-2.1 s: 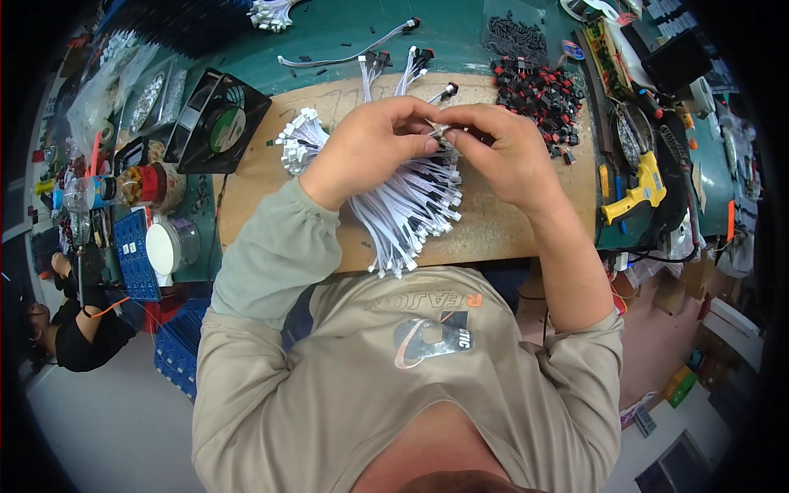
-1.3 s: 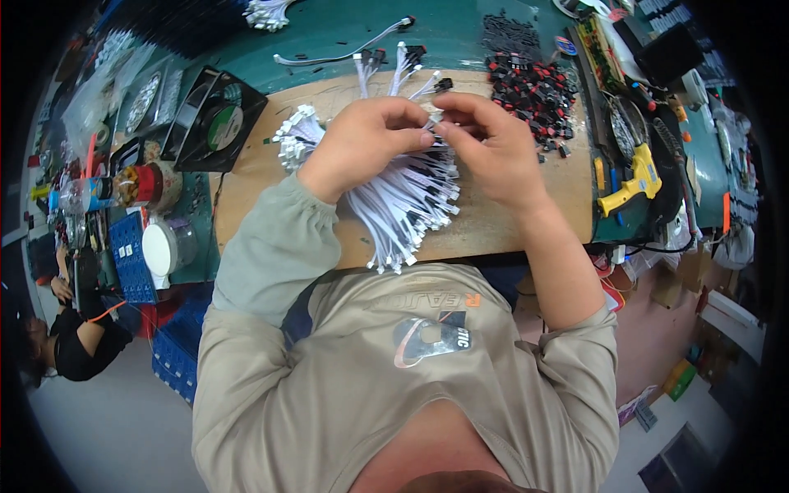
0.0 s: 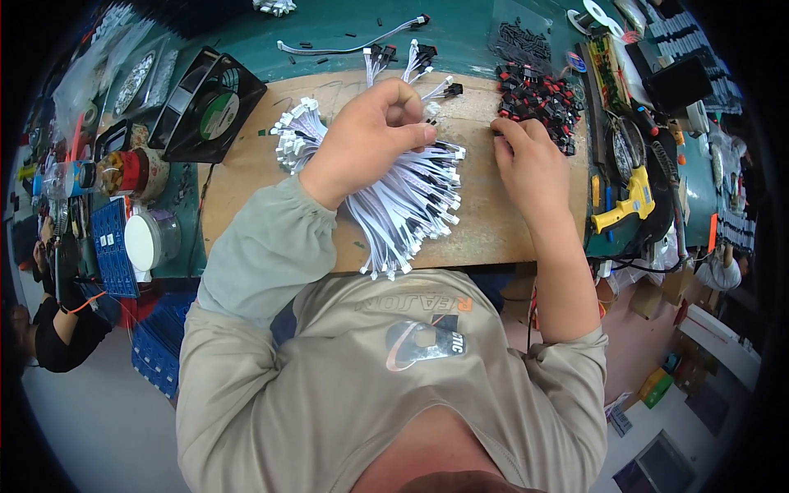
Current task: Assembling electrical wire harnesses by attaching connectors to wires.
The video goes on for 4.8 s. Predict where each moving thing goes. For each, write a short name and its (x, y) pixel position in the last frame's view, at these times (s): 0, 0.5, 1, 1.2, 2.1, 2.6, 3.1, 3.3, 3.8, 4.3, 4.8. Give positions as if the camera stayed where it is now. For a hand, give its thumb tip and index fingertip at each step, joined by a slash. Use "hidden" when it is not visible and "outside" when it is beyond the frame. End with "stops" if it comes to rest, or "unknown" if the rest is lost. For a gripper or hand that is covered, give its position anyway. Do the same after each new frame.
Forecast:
yellow soldering gun: (639, 195) (639, 195) (639, 195) (639, 195) (639, 195) (639, 195) (639, 195) (639, 195) (639, 195) (639, 195) (658, 217)
white ribbon cable with plugs: (427, 116) (427, 116) (425, 115) (425, 113) (432, 112) (425, 120) (424, 121) (422, 122) (403, 117) (401, 112) (410, 107)
black and red rocker switch: hidden (479, 129) (465, 123) (460, 125) (453, 119) (436, 127) (436, 129) (435, 129) (421, 122) (425, 115) (431, 107)
left hand: (430, 133)/(422, 117) (432, 130)/(432, 123) (430, 129)/(431, 116) (430, 128)/(429, 115) (432, 124)/(431, 117) (424, 129)/(420, 128) (428, 131)/(418, 134) (425, 132)/(417, 135) (410, 124)/(404, 126) (407, 116)/(398, 120) (418, 112)/(404, 116)
right hand: (502, 141)/(499, 127) (486, 147)/(486, 129) (472, 134)/(467, 111) (473, 129)/(466, 111) (471, 130)/(463, 112) (456, 136)/(445, 120) (456, 138)/(444, 121) (455, 137)/(444, 122) (497, 147)/(503, 112) (628, 209)/(619, 223) (635, 229)/(628, 207)

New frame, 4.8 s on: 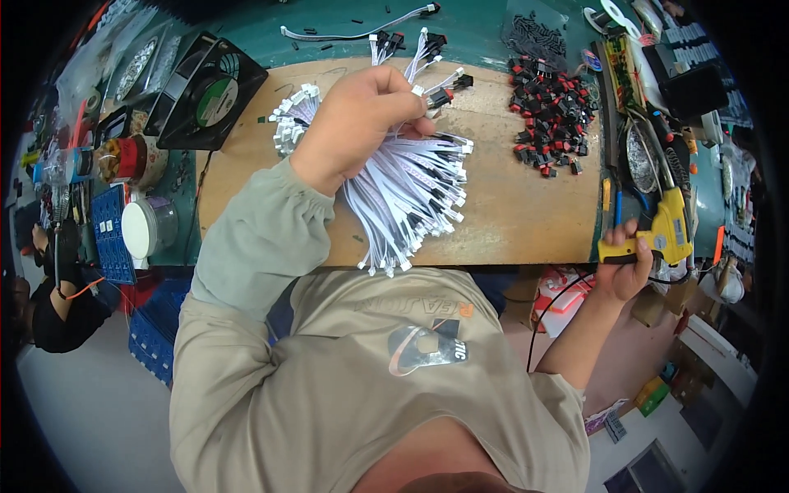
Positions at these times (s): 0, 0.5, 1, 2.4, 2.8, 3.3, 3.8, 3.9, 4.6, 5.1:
yellow soldering gun: (669, 227) (562, 221) (561, 215) (555, 224) (551, 222) (550, 222) (602, 216) (603, 181) (523, 86) (517, 84)
white ribbon cable with plugs: (417, 96) (420, 90) (421, 90) (420, 86) (420, 85) (421, 85) (423, 91) (425, 95) (433, 121) (429, 115)
black and red rocker switch: (439, 97) (438, 95) (438, 94) (439, 90) (439, 89) (440, 90) (443, 93) (444, 98) (466, 118) (461, 115)
left hand: (425, 101)/(410, 106) (427, 97)/(417, 104) (426, 97)/(420, 105) (428, 92)/(417, 99) (428, 91)/(420, 99) (428, 92)/(422, 99) (431, 97)/(420, 104) (433, 102)/(422, 108) (443, 137)/(439, 128) (441, 135)/(437, 122)
right hand: (645, 237)/(638, 213) (529, 267)/(531, 202) (525, 254)/(529, 207) (521, 260)/(529, 208) (513, 253)/(526, 207) (514, 246)/(520, 225) (555, 246)/(564, 175) (547, 209)/(565, 150) (476, 130)/(488, 107) (470, 130)/(486, 104)

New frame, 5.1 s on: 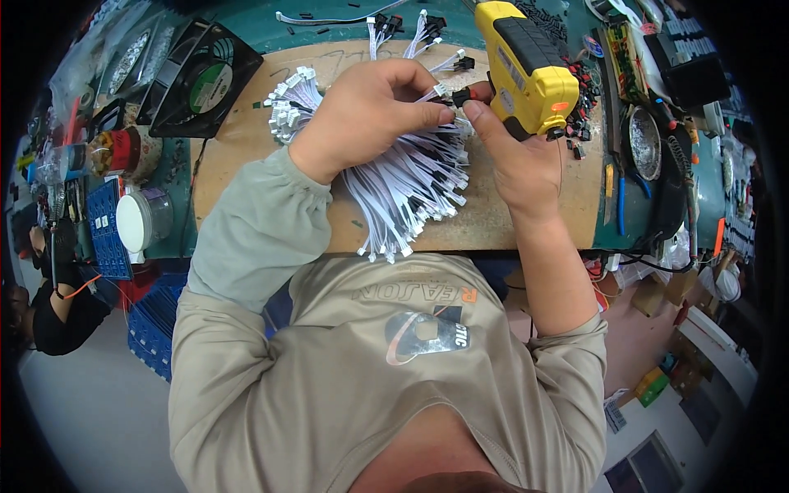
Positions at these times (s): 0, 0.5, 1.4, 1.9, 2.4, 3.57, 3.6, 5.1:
yellow soldering gun: (520, 64) (525, 69) (524, 69) (518, 73) (508, 74) (657, 196) stops
white ribbon cable with plugs: (429, 96) (441, 105) (433, 98) (437, 103) (438, 107) (417, 68) (421, 66) (437, 67)
black and red rocker switch: (462, 96) (464, 101) (468, 101) (464, 104) (461, 107) (447, 65) (448, 62) (462, 59)
left hand: (442, 116)/(437, 104) (447, 124)/(439, 115) (435, 116)/(428, 103) (442, 119)/(429, 111) (440, 124)/(433, 109) (424, 83)/(416, 69) (423, 84)/(416, 67) (428, 90)/(428, 81)
right hand: (472, 111)/(488, 85) (472, 114)/(488, 89) (477, 113)/(493, 90) (473, 117)/(488, 92) (468, 119)/(482, 95) (656, 209)/(639, 205) (657, 209)/(641, 205) (583, 166)/(587, 148)

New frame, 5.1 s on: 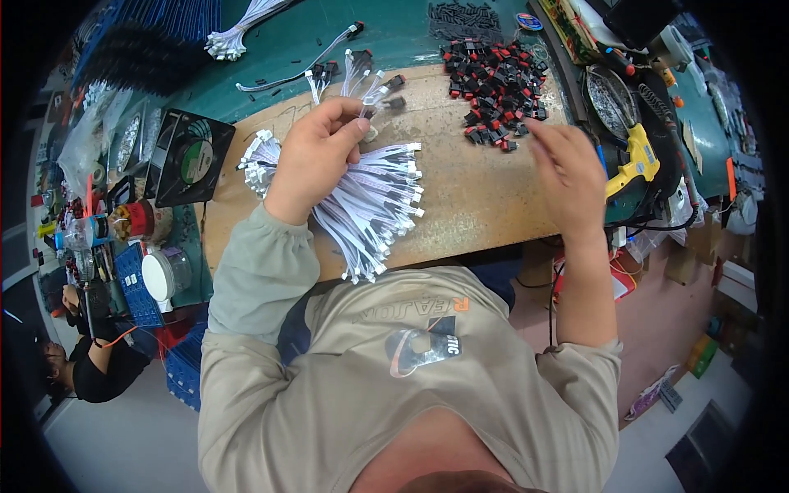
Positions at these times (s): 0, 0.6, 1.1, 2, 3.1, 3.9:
white ribbon cable with plugs: (366, 127) (372, 119) (377, 118) (359, 102) stops
black and red rocker switch: hidden hidden (383, 153) (393, 96) stops
right hand: (541, 146)/(538, 126) (480, 114)/(476, 103) (396, 158)/(383, 139) (397, 106)/(400, 85) (398, 110)/(402, 91) (398, 111)/(401, 94)

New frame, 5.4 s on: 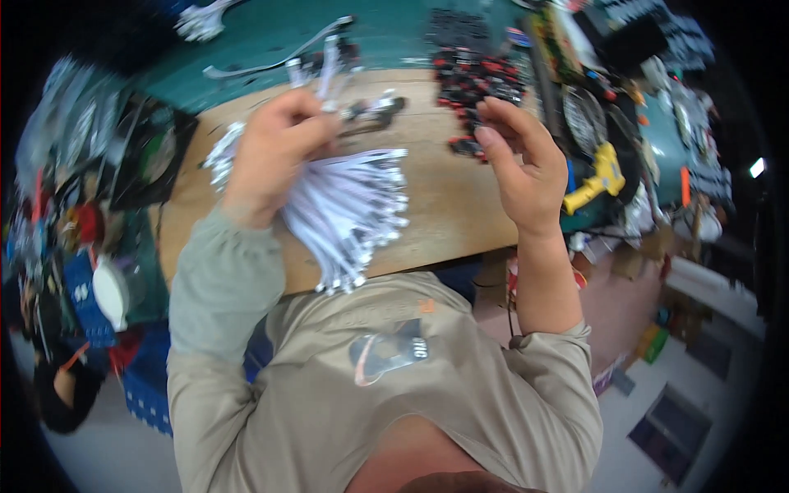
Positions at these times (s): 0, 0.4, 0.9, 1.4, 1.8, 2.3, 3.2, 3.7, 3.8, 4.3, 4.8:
yellow soldering gun: (607, 170) (607, 170) (634, 189) (520, 194) (505, 189) (501, 187) (510, 199) (502, 193) (501, 192) (498, 193) (547, 149)
white ribbon cable with plugs: (330, 111) (320, 110) (339, 104) (336, 95) (339, 93) stops
black and red rocker switch: (355, 111) (346, 108) (359, 103) (358, 95) (360, 93) (359, 93) (360, 89) (358, 84) (358, 83) (357, 83) (361, 88)
left hand: (337, 121)/(329, 125) (330, 117)/(317, 123) (339, 114)/(327, 120) (340, 107)/(329, 116) (339, 106)/(331, 117) (338, 105)/(332, 116) (338, 105)/(330, 113) (334, 98)/(325, 108) (335, 97)/(326, 107) (336, 99)/(327, 107) (336, 106)/(327, 114)
right hand: (490, 135)/(494, 108) (603, 195)/(596, 202) (616, 208)/(611, 196) (483, 245)/(485, 189) (466, 234)/(473, 182) (469, 228)/(472, 190) (474, 239)/(476, 187) (466, 227)/(466, 200) (464, 225)/(464, 200) (461, 219)/(464, 208) (478, 187)/(495, 128)

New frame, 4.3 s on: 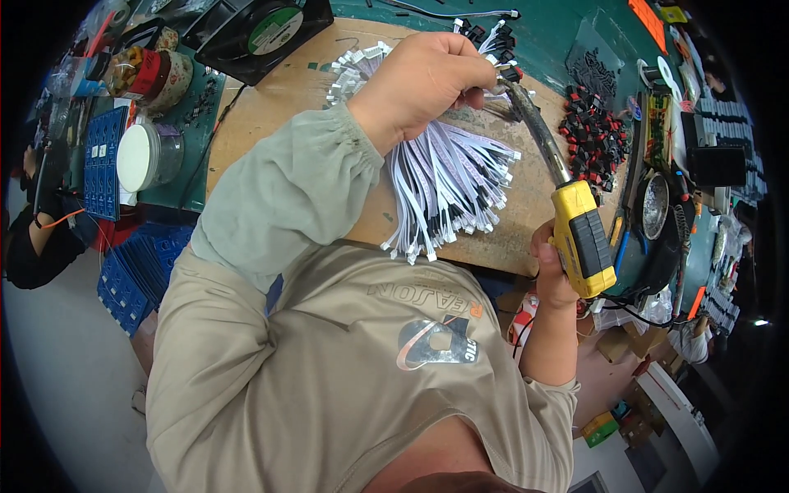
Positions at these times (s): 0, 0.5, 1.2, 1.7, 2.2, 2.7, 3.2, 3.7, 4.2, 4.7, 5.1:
yellow soldering gun: (581, 232) (645, 218) (583, 94) (581, 92) (575, 94) (587, 100) (572, 101) (653, 171) (658, 263) (653, 250) (648, 245)
white ribbon cable with plugs: (492, 68) (496, 71) (500, 99) (493, 91) (483, 92) (497, 95) (487, 96) (517, 87) stops
black and red rocker switch: (510, 74) (512, 81) (526, 106) (521, 105) (515, 106) (524, 110) (517, 111) (526, 104) stops
left hand: (498, 78)/(484, 80) (494, 84)/(481, 86) (497, 117)/(492, 107) (498, 111)/(497, 98) (504, 117)/(498, 102) (497, 112)/(497, 96) (493, 116)/(491, 103) (485, 101)/(500, 56) (479, 131)/(496, 121) (475, 112)/(501, 101) (472, 129)/(481, 112)
right hand: (538, 240)/(543, 231) (583, 221)/(609, 179) (534, 118)/(548, 102) (529, 116)/(547, 100) (524, 119)/(543, 101) (532, 121)/(554, 103) (525, 125)/(545, 105) (598, 169)/(616, 153) (648, 267)/(632, 262) (642, 255)/(632, 249) (634, 264)/(629, 263)

